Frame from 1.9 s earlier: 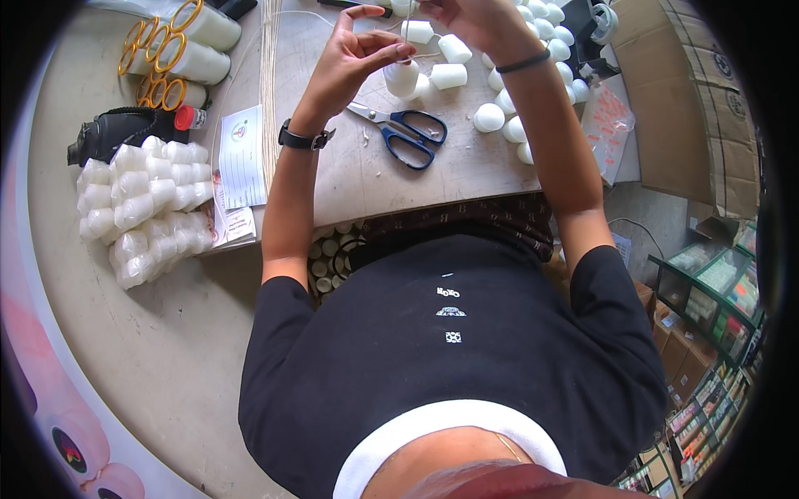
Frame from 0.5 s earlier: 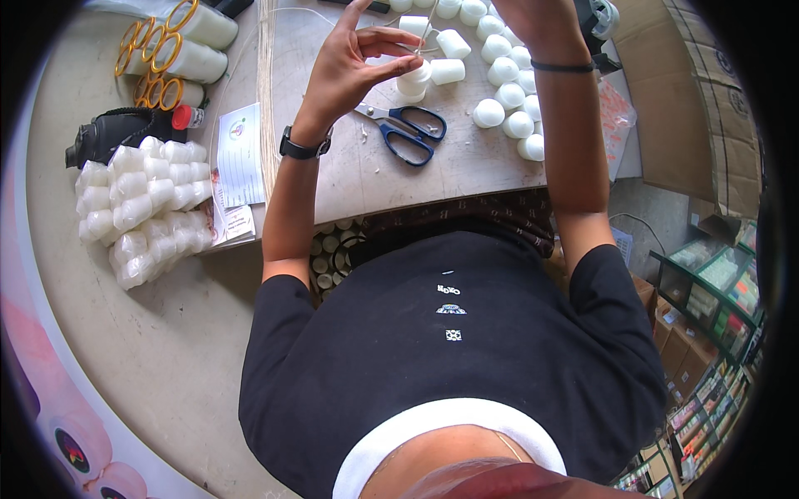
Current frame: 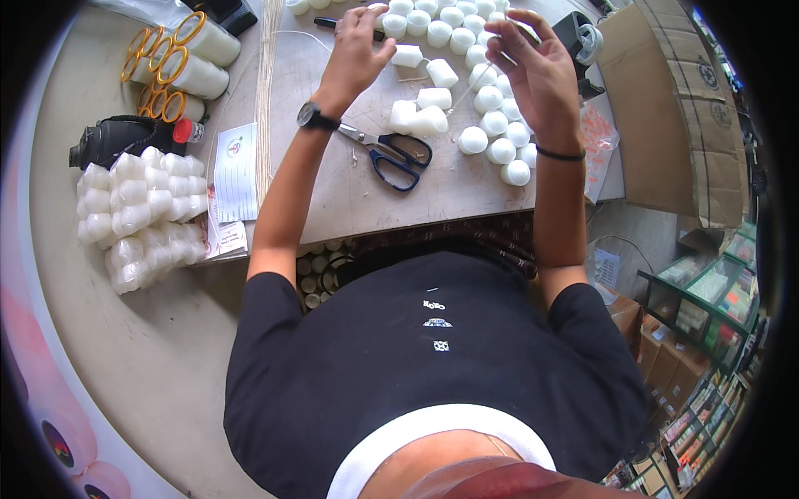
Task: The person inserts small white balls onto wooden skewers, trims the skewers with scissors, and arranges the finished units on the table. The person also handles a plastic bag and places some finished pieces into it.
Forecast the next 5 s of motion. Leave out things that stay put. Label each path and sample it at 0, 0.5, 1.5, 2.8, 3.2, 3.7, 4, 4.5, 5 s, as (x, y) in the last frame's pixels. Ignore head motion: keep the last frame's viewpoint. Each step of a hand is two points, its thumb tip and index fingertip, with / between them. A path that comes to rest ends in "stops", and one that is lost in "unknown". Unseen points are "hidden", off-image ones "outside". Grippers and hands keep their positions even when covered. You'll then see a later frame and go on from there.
small white candle: (395, 25) (394, 29) (398, 51) (406, 71) (414, 73) (424, 77) (442, 80) (419, 75) (426, 80)
small white candle: (429, 121) (462, 119) hidden (432, 97) (428, 101) (437, 104) (443, 106) (434, 107) (433, 106)
left hand: (395, 45)/(385, 4) (390, 36)/(389, 8) (385, 49)/(403, 40) (418, 90)/(403, 49) (419, 87)/(410, 53) (438, 98)/(427, 54) (432, 87)/(440, 51) (398, 62)/(429, 50) (429, 69)/(428, 22)
right hand: (515, 31)/(506, 17) (484, 66)/(470, 59) (434, 69)/(440, 65) (442, 75)/(443, 61) (436, 90)/(437, 88) (425, 63)/(423, 51) outside outside (452, 61)/(448, 59)

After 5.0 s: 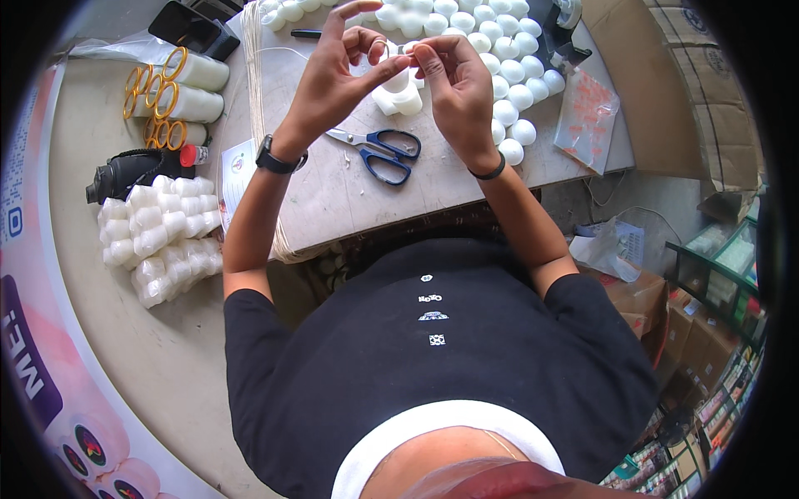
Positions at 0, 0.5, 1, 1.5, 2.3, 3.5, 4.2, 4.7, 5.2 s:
small white candle: (395, 75) (408, 73) (407, 78) (407, 87) (416, 89) (410, 99) (402, 94) (397, 90) (386, 91)
small white candle: (406, 99) hidden hidden hidden hidden hidden (399, 113) (395, 110) (388, 110)
small white candle: (388, 102) (388, 102) (388, 102) (388, 102) (400, 111) (388, 121) hidden hidden hidden
left hand: (394, 64)/(386, 17) (393, 75)/(371, 22) (390, 72)/(354, 21) (408, 74)/(369, 15) (413, 76)/(397, 35) (408, 82)/(375, 39) (395, 79)/(372, 54) (399, 78)/(406, 60) (389, 76)/(394, 58)
right hand: (416, 51)/(415, 49) (387, 54)/(393, 48) (410, 53)/(408, 49) (406, 65)/(412, 57) (433, 57)/(416, 53) (432, 22)/(428, 38) (447, 16)/(441, 25) (427, 7)/(418, 20) (413, 7)/(403, 17)

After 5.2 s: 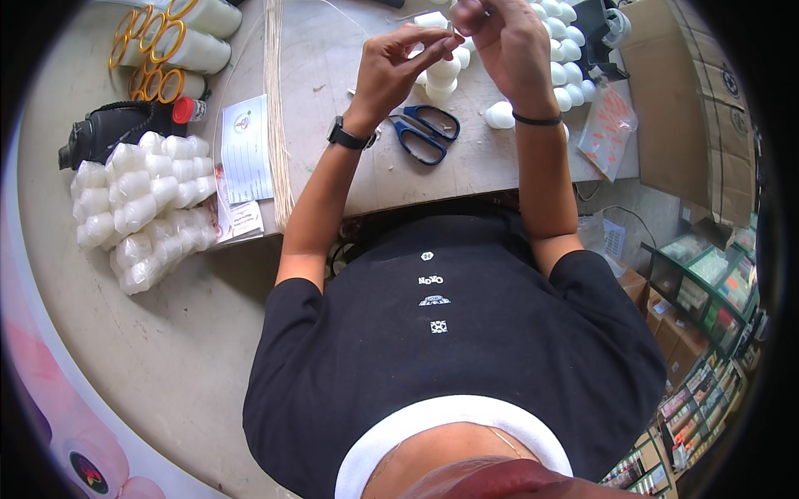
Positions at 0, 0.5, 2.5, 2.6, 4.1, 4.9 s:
small white candle: (443, 66) (386, 36) (381, 40) (381, 40) (384, 38) (379, 46)
small white candle: (441, 86) (410, 60) hidden hidden (404, 66) (401, 74)
left hand: (450, 52)/(454, 34) (356, 20)/(378, 16) (325, 17)/(351, 20) (325, 18)/(351, 20) (347, 16)/(369, 12) (350, 26)/(364, 26)
right hand: outside (401, 78)/(413, 46) (396, 59)/(401, 53) (397, 59)/(401, 53) (401, 55)/(406, 50) (387, 62)/(397, 36)

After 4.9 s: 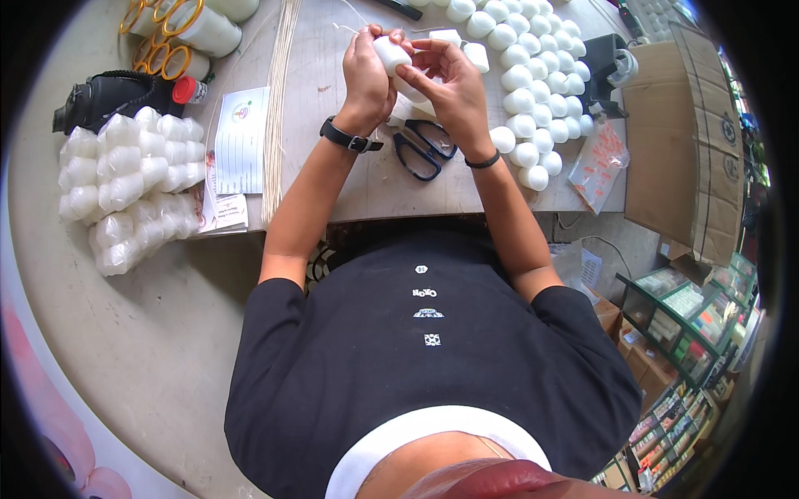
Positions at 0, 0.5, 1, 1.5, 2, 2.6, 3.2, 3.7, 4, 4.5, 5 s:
blue-handled scissors: (417, 141) (417, 141) (417, 141) (417, 141) (405, 135) (413, 150) (436, 163) (424, 144) (414, 136) (420, 132) (419, 129)
small white candle: (392, 55) (384, 53) (386, 48) (359, 47) (341, 60) (324, 71) hidden hidden hidden hidden hidden
small white candle: (409, 86) (410, 81) (410, 77) (390, 66) (380, 66) (369, 73) (369, 73) (362, 87) (361, 88) (364, 90) (362, 95)
small white candle: (403, 106) (403, 106) (428, 100) (430, 95) (417, 87) stops
left hand: (367, 30)/(381, 33) (362, 33)/(373, 33) (356, 24)/(379, 24) (323, 16)/(350, 15) (328, 48)/(316, 33) (317, 68)/(295, 59) (385, 86)/(379, 55) (380, 93)/(379, 75) (376, 96)/(373, 74) (378, 102)/(367, 76) (376, 105)/(366, 81)
right hand: (399, 72)/(412, 48) (388, 65)/(402, 43) (430, 54)/(413, 40) (422, 96)/(421, 77) (435, 152)/(427, 121) (425, 173)/(422, 134) (419, 174)/(413, 157) (409, 152)/(394, 140) (396, 147)/(386, 133) (398, 133)/(391, 128) (403, 128)/(394, 132)

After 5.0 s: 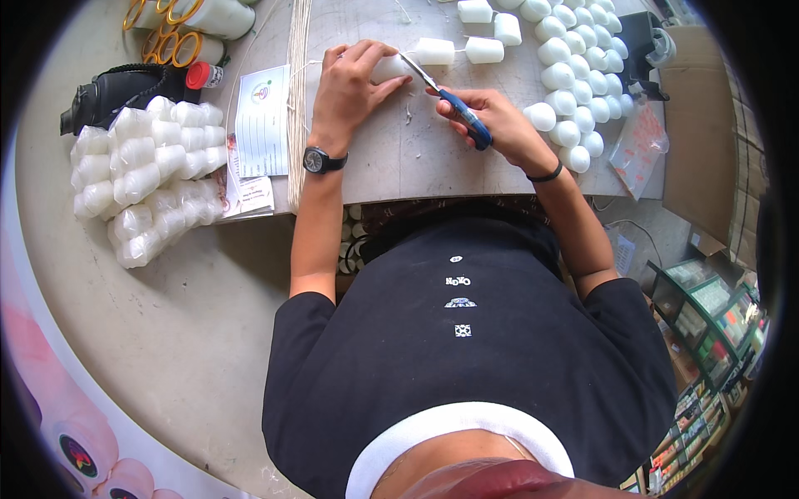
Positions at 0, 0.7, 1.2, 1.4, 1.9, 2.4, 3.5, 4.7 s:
blue-handled scissors: (454, 104) (498, 131) (498, 109) (500, 107) (503, 123) (502, 134) (470, 143) (382, 130)
small white candle: hidden hidden (320, 65) (320, 65) hidden hidden (327, 68) (329, 83)
small white candle: (390, 69) hidden hidden hidden (374, 60) stops
small white candle: (434, 52) (432, 49) (434, 51) (433, 50) (410, 37) (398, 40) stops
left hand: (405, 79)/(393, 54) (405, 55)/(407, 37) (402, 54)/(402, 47) (401, 57)/(403, 49) (401, 34)/(389, 28) (387, 49)/(393, 26) (360, 52)/(353, 17) (342, 90)/(330, 70)
right hand: (436, 103)/(426, 107) (494, 111)/(465, 138) (467, 94)/(468, 128) (466, 95)/(471, 125) (471, 117)/(462, 131) (470, 135)/(464, 143) (436, 142)/(440, 145) (348, 126)/(368, 144)

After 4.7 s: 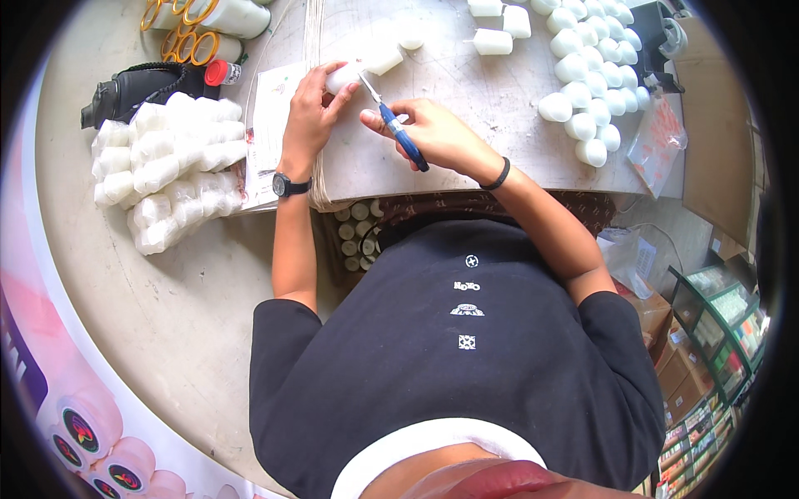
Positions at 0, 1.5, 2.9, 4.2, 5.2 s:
blue-handled scissors: (392, 122) (489, 126) (459, 101) (474, 119) (474, 119)
small white candle: (343, 79) hidden hidden outside outside
small white candle: (382, 57) (377, 60) (382, 52) (400, 65) (376, 58)
small white candle: (409, 36) (409, 36) (409, 36) (412, 51) outside
left hand: (356, 86)/(344, 66) (377, 74)/(378, 49) (389, 71)/(374, 41) (421, 81)/(398, 56) (394, 71)/(372, 54)
right hand: (360, 119)/(382, 138) (476, 140)/(497, 121) (463, 114)/(478, 91) (420, 50)/(417, 45) outside

